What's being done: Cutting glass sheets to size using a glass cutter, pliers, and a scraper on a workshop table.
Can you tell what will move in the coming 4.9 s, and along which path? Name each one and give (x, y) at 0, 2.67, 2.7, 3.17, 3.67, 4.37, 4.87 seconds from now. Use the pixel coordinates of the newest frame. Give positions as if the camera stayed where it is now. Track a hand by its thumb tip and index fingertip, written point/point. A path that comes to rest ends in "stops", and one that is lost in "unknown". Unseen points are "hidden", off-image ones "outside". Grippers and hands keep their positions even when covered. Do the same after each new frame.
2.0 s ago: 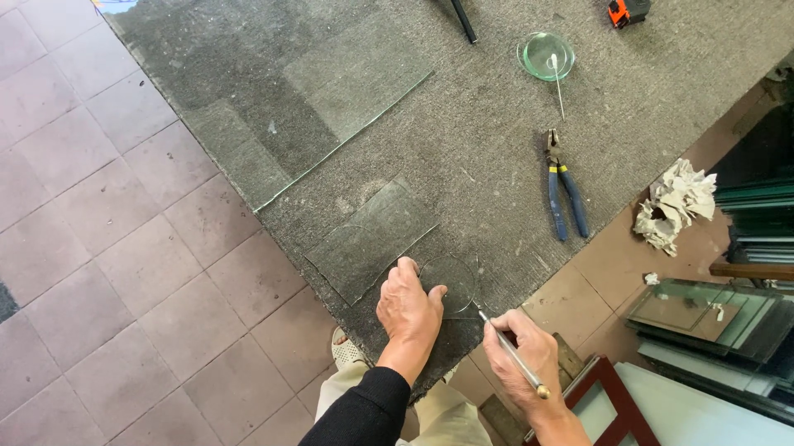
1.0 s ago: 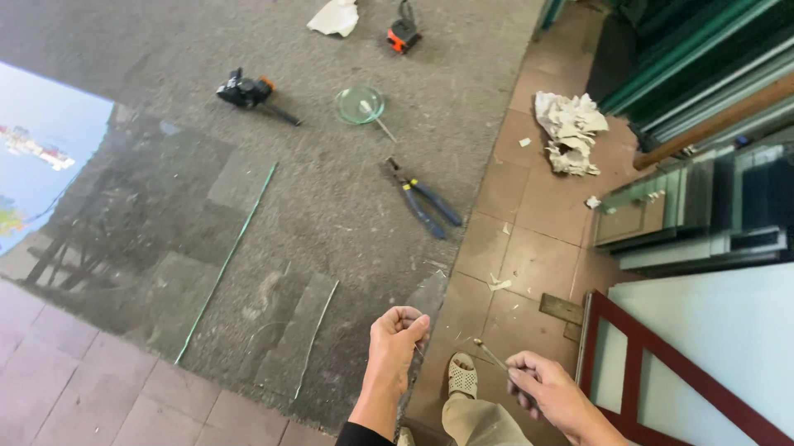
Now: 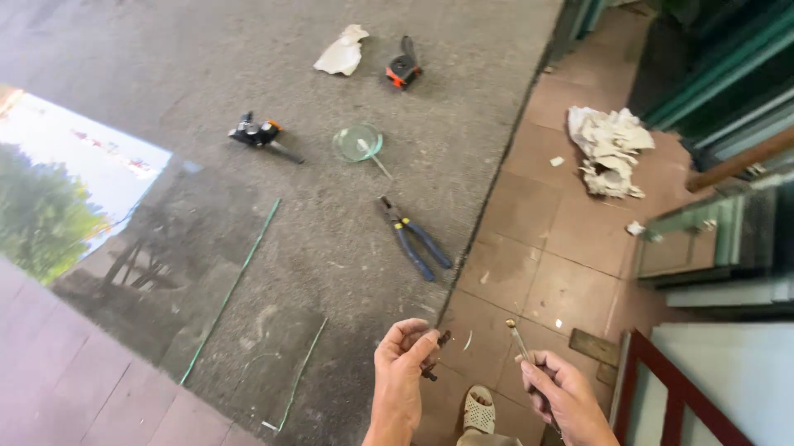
pen-style glass cutter with brass end: (528, 359) (349, 267) (349, 267) (353, 270) (349, 284) (271, 401) (258, 433)
small clear glass piece with round cut: (449, 341) (350, 191) stops
clear rectangular glass strip: (283, 369) hidden hidden (276, 366) (271, 354) (243, 407) (244, 411)
right hand: (521, 364)/(520, 373) (359, 179)/(364, 191) (357, 180)/(364, 191) (348, 290)/(369, 274) (332, 302)/(326, 305) (243, 415)/(250, 421) (232, 436)/(238, 436)

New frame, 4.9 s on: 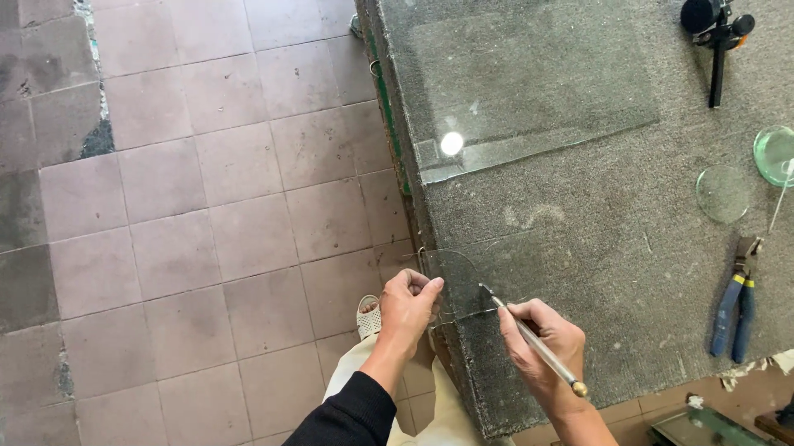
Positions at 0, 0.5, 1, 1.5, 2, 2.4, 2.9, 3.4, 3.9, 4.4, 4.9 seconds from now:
pen-style glass cutter with brass end: (533, 341) (522, 343) (550, 340) (521, 279) (516, 281) (519, 294) (511, 309) (565, 312) (632, 382) (639, 256) (672, 244)
blue-handled pliers: (739, 292) (739, 292) (739, 292) (739, 292) (739, 292) (739, 292) (739, 292) (739, 292) (739, 292) (739, 292) (781, 324)
clear rectangular glass strip: (478, 279) (477, 281) (489, 278) (477, 277) (473, 279) (473, 279) (476, 280) (499, 282) stops
small clear glass piece with round cut: hidden hidden hidden hidden hidden hidden hidden (423, 297) (517, 352) (588, 360) (616, 375)
left hand: (439, 280)/(433, 288) (439, 281)/(432, 287) (435, 278)/(431, 287) (438, 280)/(433, 284) (438, 280)/(433, 285) (437, 281)/(432, 286) (427, 289)/(423, 294) (413, 293)/(409, 303) (558, 322)/(565, 331) (585, 357)/(570, 353) (605, 380)/(604, 379)
right hand: (501, 312)/(505, 318) (492, 312)/(505, 327) (507, 310)/(515, 326) (484, 258)/(500, 277) (478, 258)/(496, 278) (481, 270)/(502, 292) (527, 306)/(501, 256) (544, 304)/(521, 268) (608, 366)/(614, 381) (673, 278)/(683, 262) (780, 371)/(785, 374)

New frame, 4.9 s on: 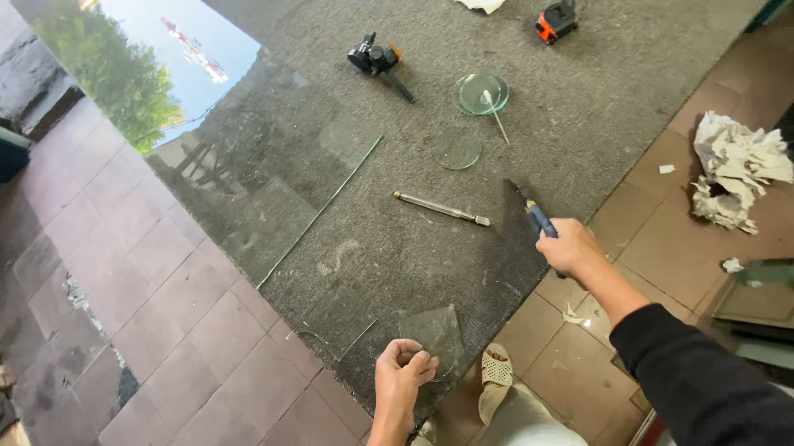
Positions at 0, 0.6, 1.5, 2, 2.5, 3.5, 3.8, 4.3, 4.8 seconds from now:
blue-handled pliers: (536, 214) outside (503, 427) (508, 427) (507, 443) (517, 422) (516, 419) outside (519, 432)
small clear glass piece with round cut: (429, 341) (442, 349) (449, 355) (449, 355) (463, 347) (445, 355) (452, 352) (446, 368) (448, 359)
left hand: (422, 351)/(422, 350) (444, 347)/(417, 341) (451, 348)/(425, 346) (451, 349)/(424, 346) (457, 354)/(452, 357) (452, 341)/(433, 310) (457, 341)/(436, 310) (455, 353)/(449, 354) (458, 350)/(449, 308)
right hand: (550, 251)/(552, 252) outside outside outside outside outside outside outside outside

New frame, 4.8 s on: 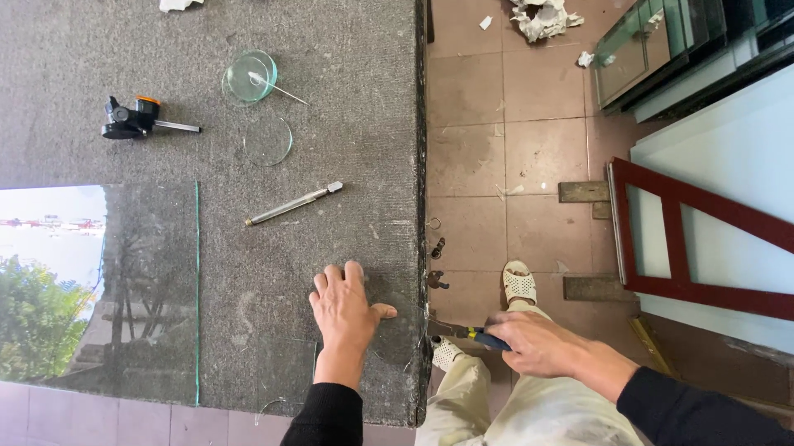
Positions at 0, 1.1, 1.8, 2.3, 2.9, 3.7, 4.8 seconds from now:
pen-style glass cutter with brass end: (294, 204) (294, 204) (294, 204) (294, 204) (333, 176) (373, 238) (136, 269)
blue-handled pliers: (483, 336) (476, 326) (463, 249) (337, 113) (347, 120) stops
small clear glass piece with round cut: (391, 325) (386, 317) (334, 344) (343, 308) (339, 274) (339, 275) (68, 277)
left hand: (396, 310)/(359, 282) (395, 308)/(360, 280) (322, 333)/(322, 340) (319, 320)/(322, 317) (329, 284)/(311, 283) (337, 274)/(302, 293) (77, 273)/outside
right hand: (512, 346)/(504, 354) (509, 339)/(505, 348) (484, 268)/(479, 268) (333, 163)/(331, 138) (329, 208)/(339, 209) (365, 257)/(359, 255) (102, 278)/(127, 274)

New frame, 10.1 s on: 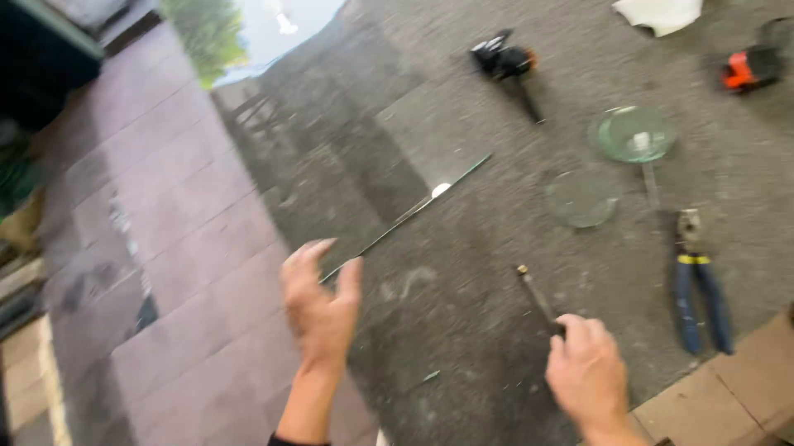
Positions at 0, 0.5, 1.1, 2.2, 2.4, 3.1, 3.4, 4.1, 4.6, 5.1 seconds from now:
pen-style glass cutter with brass end: (543, 307) (554, 384) (501, 440) (438, 440) (423, 443) (404, 445) (478, 438) (528, 322) stops
blue-handled pliers: (695, 273) (695, 273) (695, 273) (695, 273) (695, 273) (695, 273) (695, 273) (700, 277) outside outside
clear rectangular glass strip: (395, 359) (395, 359) (397, 362) (362, 372) (361, 374) (363, 371) (350, 379) (425, 437) outside outside
left hand: (372, 269)/(350, 247) (334, 381)/(325, 372) (395, 359)/(360, 336) (349, 382)/(341, 396) (350, 382)/(342, 395) (352, 379)/(341, 391) (340, 383)/(331, 397) (406, 438)/(404, 445) outside outside/(462, 428)
right hand: (555, 342)/(560, 322) (518, 388)/(507, 405) (453, 417)/(456, 423) (389, 419)/(391, 417) (380, 420)/(387, 419) (369, 416)/(379, 436) (425, 406)/(431, 415) (669, 303)/(715, 303) outside outside

